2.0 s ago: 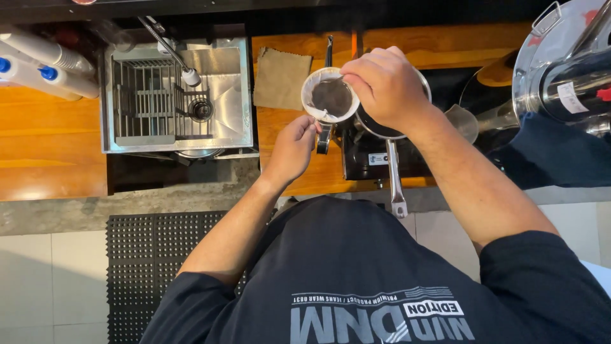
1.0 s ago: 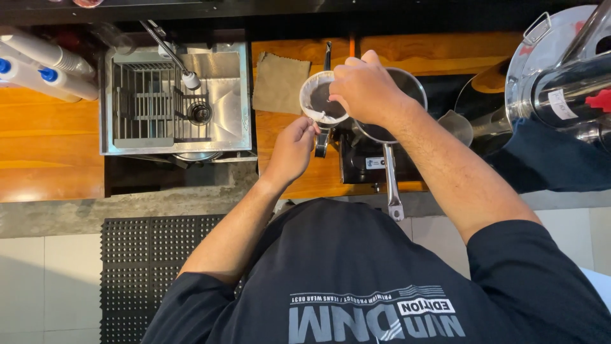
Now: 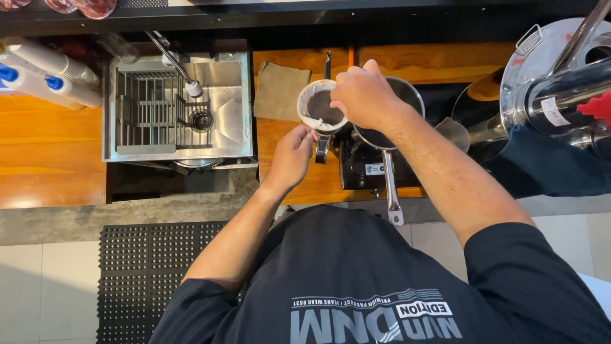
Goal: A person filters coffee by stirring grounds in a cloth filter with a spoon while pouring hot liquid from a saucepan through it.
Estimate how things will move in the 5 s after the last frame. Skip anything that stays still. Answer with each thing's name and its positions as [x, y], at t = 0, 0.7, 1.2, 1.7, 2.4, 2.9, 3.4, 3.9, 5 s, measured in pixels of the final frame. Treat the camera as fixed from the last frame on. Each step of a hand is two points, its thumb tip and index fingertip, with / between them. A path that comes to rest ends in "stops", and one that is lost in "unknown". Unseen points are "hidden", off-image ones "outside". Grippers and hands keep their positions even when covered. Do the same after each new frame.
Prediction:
right hand: [331, 101]/[345, 110] [327, 89]/[340, 92] [329, 90]/[341, 94] [330, 94]/[343, 100] [326, 89]/[337, 91] [332, 95]/[341, 95] [329, 100]/[339, 100] [326, 94]/[337, 96] [329, 105]/[341, 108]

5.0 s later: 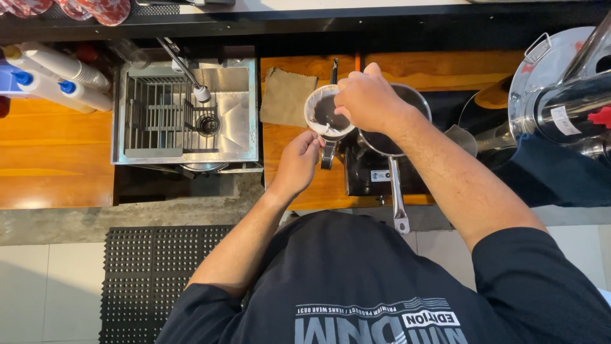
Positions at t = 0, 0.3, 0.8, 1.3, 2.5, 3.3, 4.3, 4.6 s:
right hand: [336, 111]/[348, 114] [335, 93]/[348, 102] [337, 112]/[348, 116] [336, 113]/[347, 115] [331, 95]/[348, 100] [330, 98]/[348, 105] [327, 95]/[346, 100] [332, 114]/[349, 118]

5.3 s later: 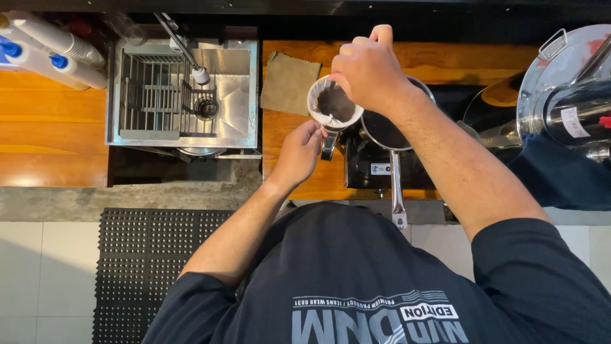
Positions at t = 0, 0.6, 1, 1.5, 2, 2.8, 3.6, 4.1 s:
right hand: [329, 76]/[350, 81] [331, 87]/[351, 90] [334, 91]/[355, 98] [334, 73]/[354, 77] [336, 96]/[360, 102] [338, 71]/[357, 77] [341, 80]/[363, 90] [335, 85]/[354, 87]

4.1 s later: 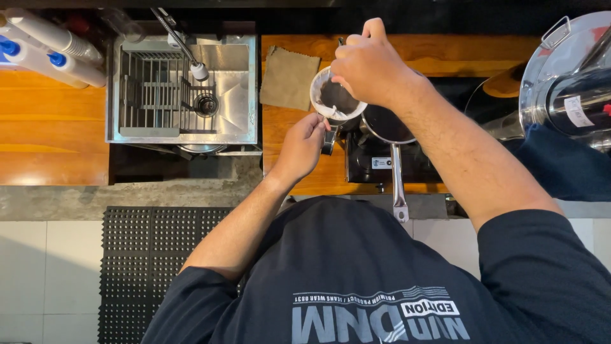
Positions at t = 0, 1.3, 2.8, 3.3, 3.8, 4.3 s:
right hand: [334, 77]/[353, 78] [335, 90]/[357, 91] [338, 86]/[358, 91] [334, 73]/[354, 72] [337, 93]/[356, 97] [343, 72]/[360, 79]

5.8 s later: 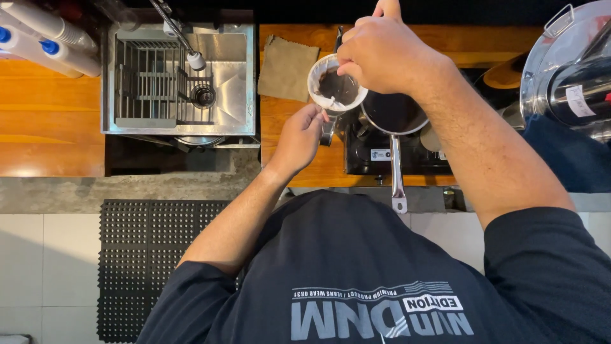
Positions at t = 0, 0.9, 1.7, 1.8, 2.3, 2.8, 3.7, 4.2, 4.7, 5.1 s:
right hand: [339, 70]/[361, 77] [330, 70]/[347, 73] [330, 68]/[349, 81] [329, 69]/[350, 83] [336, 54]/[358, 68] [338, 69]/[358, 74] [336, 64]/[354, 67] [338, 77]/[358, 86] [333, 70]/[352, 78] [335, 72]/[355, 80]

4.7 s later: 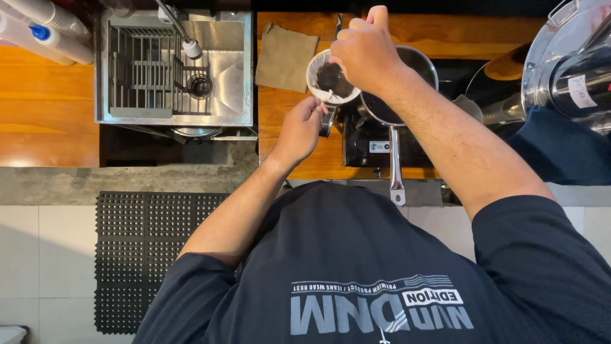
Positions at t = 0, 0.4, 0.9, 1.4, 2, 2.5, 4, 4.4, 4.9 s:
white cloth coffee filter with handle: [334, 77] [332, 74] [332, 71] [335, 61] [337, 54] [334, 55] [337, 64] stops
metal spoon: hidden hidden hidden hidden [338, 42] [340, 49] hidden [346, 53] [346, 62]
left hand: [318, 108]/[323, 118] [317, 106]/[323, 115] [318, 104]/[323, 113] [317, 94]/[327, 101] [316, 88]/[327, 94] [315, 89]/[326, 96] [319, 97]/[329, 104] stops
right hand: [332, 58]/[351, 66] [333, 60]/[354, 68] [332, 52]/[353, 63] [334, 45]/[354, 54] [332, 28]/[351, 36] [332, 33]/[352, 39] [336, 57]/[357, 66] [348, 36]/[355, 44] [343, 44]/[361, 48]

